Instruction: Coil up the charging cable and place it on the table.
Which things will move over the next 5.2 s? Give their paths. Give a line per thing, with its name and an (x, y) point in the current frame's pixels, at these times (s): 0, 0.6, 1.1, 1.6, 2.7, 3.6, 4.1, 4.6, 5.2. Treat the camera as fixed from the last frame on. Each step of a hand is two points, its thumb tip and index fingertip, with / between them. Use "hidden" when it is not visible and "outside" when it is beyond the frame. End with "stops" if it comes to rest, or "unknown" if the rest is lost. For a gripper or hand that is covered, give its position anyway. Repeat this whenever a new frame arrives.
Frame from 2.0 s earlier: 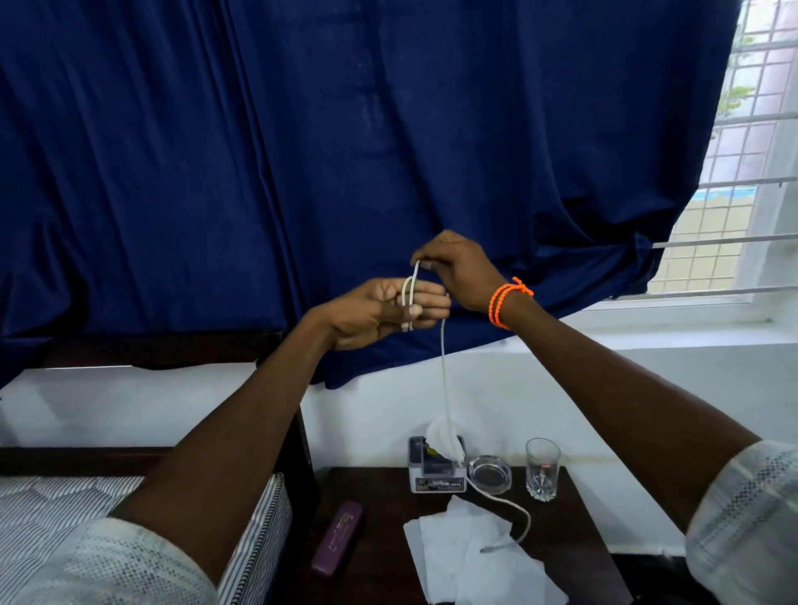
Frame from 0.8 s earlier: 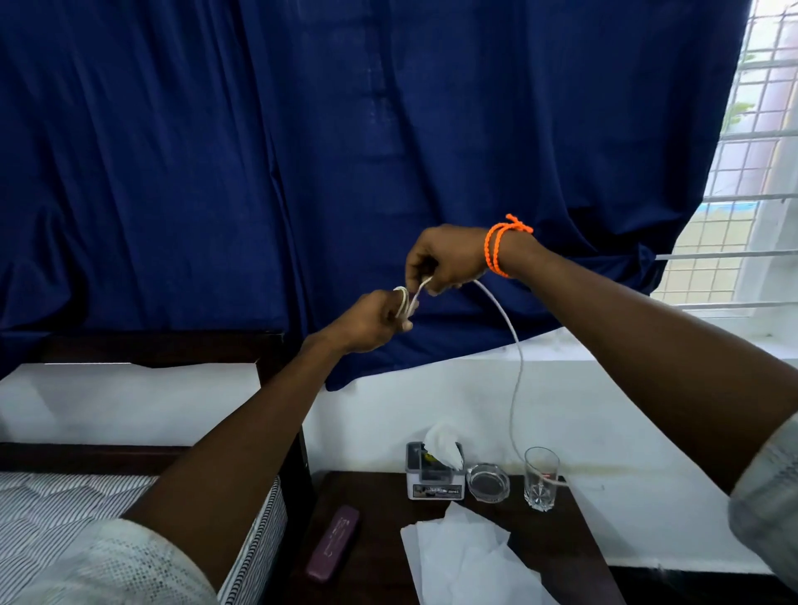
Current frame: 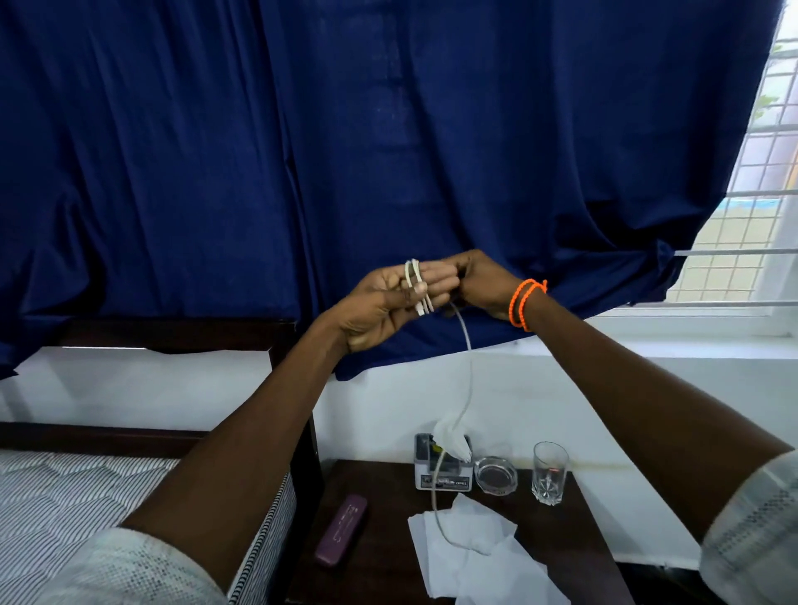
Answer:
white charging cable: (418, 287) (398, 259) (417, 286) (433, 292) (425, 297) (434, 306) (439, 295) (445, 305) (424, 278)
left hand: (428, 293)/(446, 272) (410, 278)/(403, 249) (424, 305)/(411, 310) (442, 299)/(459, 286) (432, 314)/(440, 302) (438, 312)/(467, 300) (434, 299)/(446, 281) (443, 280)/(445, 281) (406, 267)/(415, 275)
right hand: (444, 296)/(423, 288) (422, 302)/(426, 307) (443, 275)/(433, 274) (444, 252)/(441, 252) (448, 296)/(447, 293) (442, 278)/(435, 279) (443, 264)/(439, 262) (437, 277)/(434, 279) (448, 267)/(439, 264)

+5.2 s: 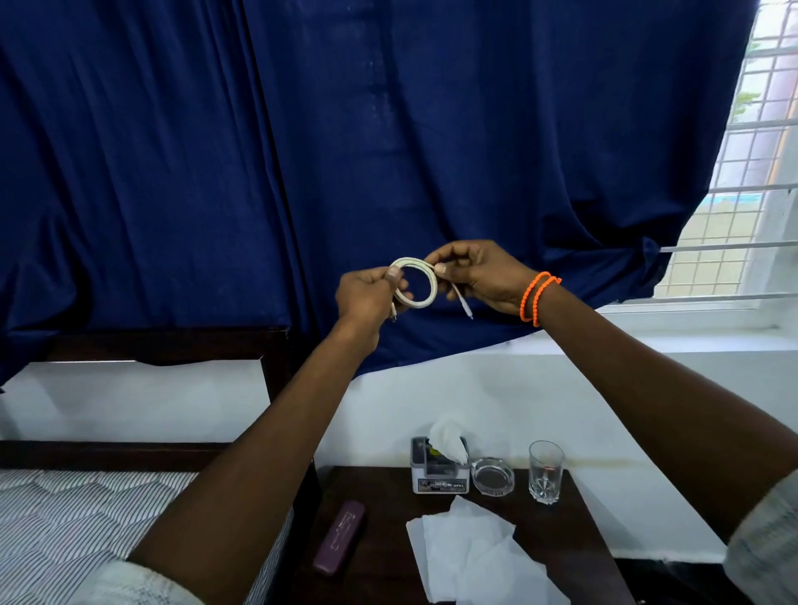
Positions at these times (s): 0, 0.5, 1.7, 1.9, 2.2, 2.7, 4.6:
white charging cable: (413, 282) (396, 279) (405, 284) (395, 283) (394, 282) (382, 291) (371, 462)
left hand: (395, 271)/(404, 279) (378, 276)/(386, 281) (389, 281)/(396, 285) (380, 281)/(386, 286) (373, 277)/(382, 281) (364, 285)/(373, 289) (359, 460)/(359, 461)
right hand: (437, 270)/(427, 267) (417, 272)/(407, 293) (428, 275)/(428, 270) (418, 271)/(415, 279) (393, 295)/(411, 307) (402, 322)/(414, 315) (381, 464)/(377, 464)

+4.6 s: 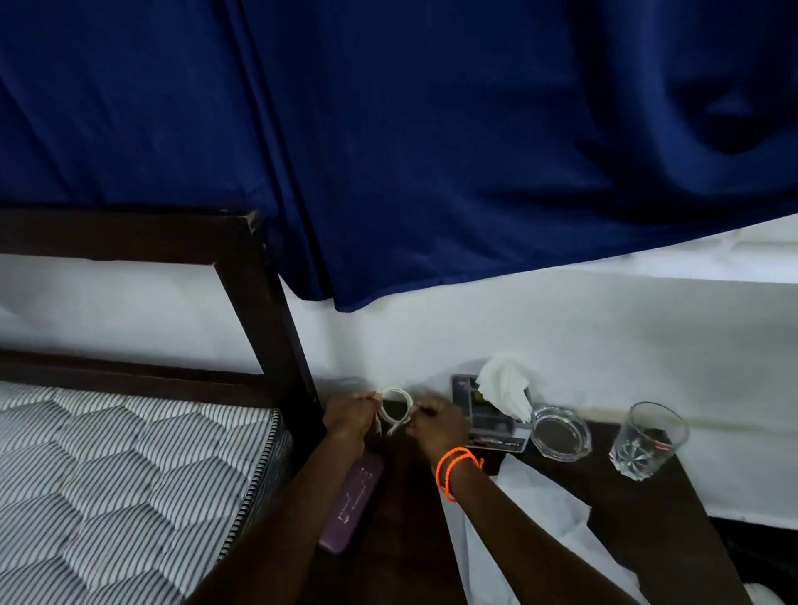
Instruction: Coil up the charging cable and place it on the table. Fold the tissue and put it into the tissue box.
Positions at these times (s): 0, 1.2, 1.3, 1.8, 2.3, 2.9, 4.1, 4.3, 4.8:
white charging cable: (395, 408) (388, 417) (387, 421) stops
stack of white tissues: (530, 530) (530, 530) (530, 530) (530, 530) (561, 573) (566, 580) (570, 574) (559, 571) (543, 565)
left hand: (380, 402)/(380, 405) (392, 429)/(389, 420) (417, 442)/(412, 433) (524, 537)/(528, 532) (563, 601)/(513, 535) (555, 599)/(540, 566) (511, 541)/(508, 546) (512, 545)/(509, 551) (515, 541)/(505, 576)
right hand: (410, 413)/(404, 412) (429, 444)/(430, 441) (458, 461)/(456, 458) (615, 597)/(622, 589) outside/(631, 595) (632, 584)/outside outside/(637, 602) (626, 570)/(624, 574) (584, 546)/(572, 545)

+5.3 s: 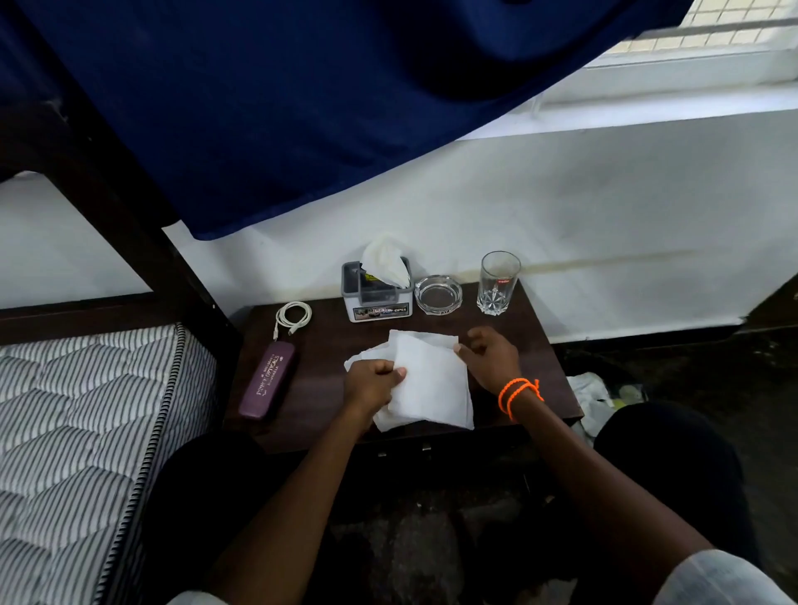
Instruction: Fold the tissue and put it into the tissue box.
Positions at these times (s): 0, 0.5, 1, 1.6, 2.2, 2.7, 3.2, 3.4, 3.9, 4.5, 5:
stack of white tissues: (426, 379) (428, 371) (440, 358) (422, 367) (428, 361) (427, 341) (416, 373) (406, 374) (404, 375) (411, 373) (414, 351)
left hand: (400, 371)/(401, 374) (403, 362)/(402, 361) (366, 372)/(373, 363) (395, 367)/(375, 357) (404, 362)/(399, 362) (397, 350)/(397, 350) (368, 394)/(371, 396) (377, 383)/(364, 380) (385, 381)/(375, 385) (387, 375)/(385, 370) (380, 349)/(378, 345)
right hand: (456, 348)/(468, 340) (445, 358)/(444, 362) (468, 352)/(473, 349) (444, 362)/(445, 355) (444, 357)/(447, 354) (439, 345)/(437, 341) (436, 372)/(437, 365) (426, 373)/(429, 367) (424, 369)/(431, 360) (424, 366)/(430, 360) (422, 348)/(417, 335)

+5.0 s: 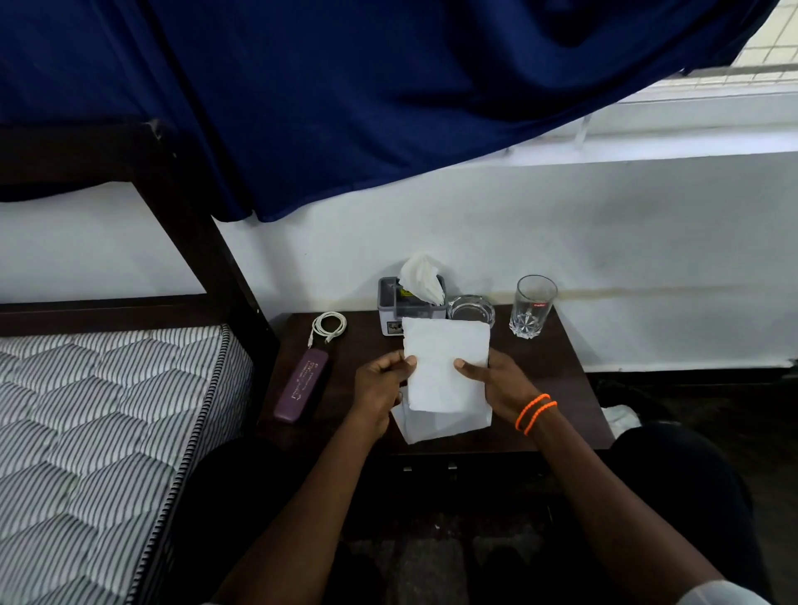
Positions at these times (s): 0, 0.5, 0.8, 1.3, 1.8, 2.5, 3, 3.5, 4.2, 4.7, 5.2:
stack of white tissues: (445, 368) (447, 385) (438, 392) (439, 391) (442, 389) (436, 352) (422, 383) (417, 387) (424, 385) (428, 359) (426, 357)
left hand: (414, 363)/(411, 359) (392, 383)/(393, 383) (406, 383)/(388, 379) (423, 390)/(398, 379) (418, 386)/(415, 385) (404, 347)/(402, 352) (377, 392)/(377, 393) (399, 397)/(369, 382) (399, 389)/(392, 404) (392, 360)/(396, 358) (396, 362)/(396, 351)
right hand: (455, 365)/(450, 352) (466, 386)/(470, 379) (457, 387)/(463, 381) (457, 387)/(461, 383) (455, 382)/(460, 377) (447, 372)/(449, 353) (446, 384)/(458, 386) (442, 385)/(446, 378) (445, 382)/(452, 377) (444, 360)/(442, 345) (442, 355)/(444, 341)

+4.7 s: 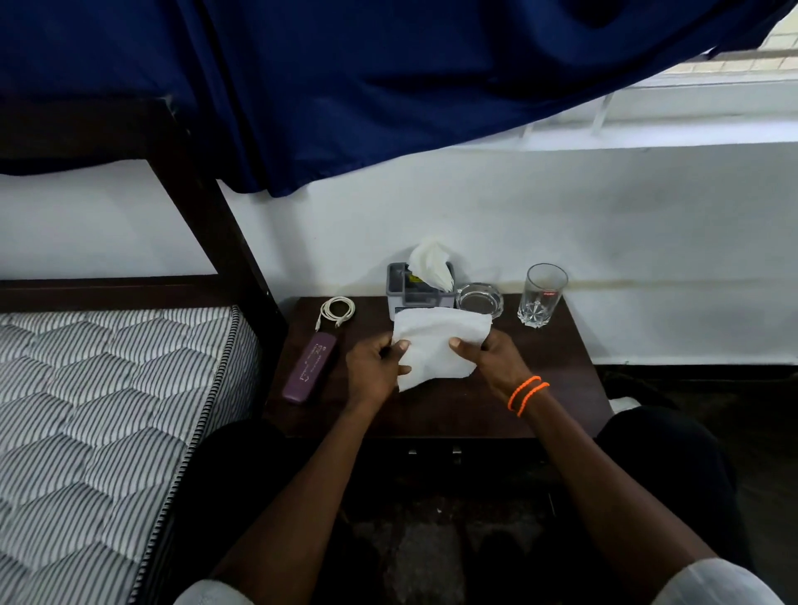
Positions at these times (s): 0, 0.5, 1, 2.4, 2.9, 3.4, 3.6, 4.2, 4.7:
stack of white tissues: (436, 344) (434, 342) (438, 337) (429, 348) (424, 330) (398, 244) (402, 245) (393, 255) (392, 255)
left hand: (401, 345)/(405, 343) (404, 347)/(405, 336) (407, 340)/(411, 352) (403, 366)/(393, 374) (404, 346)/(404, 357) (383, 259)/(380, 273) stops
right hand: (452, 346)/(451, 331) (451, 341)/(453, 327) (451, 339)/(450, 325) (455, 362)/(460, 352) (447, 341)/(456, 338) (405, 256)/(418, 254) (406, 265)/(416, 259) (402, 278)/(414, 266) (399, 282)/(408, 260)

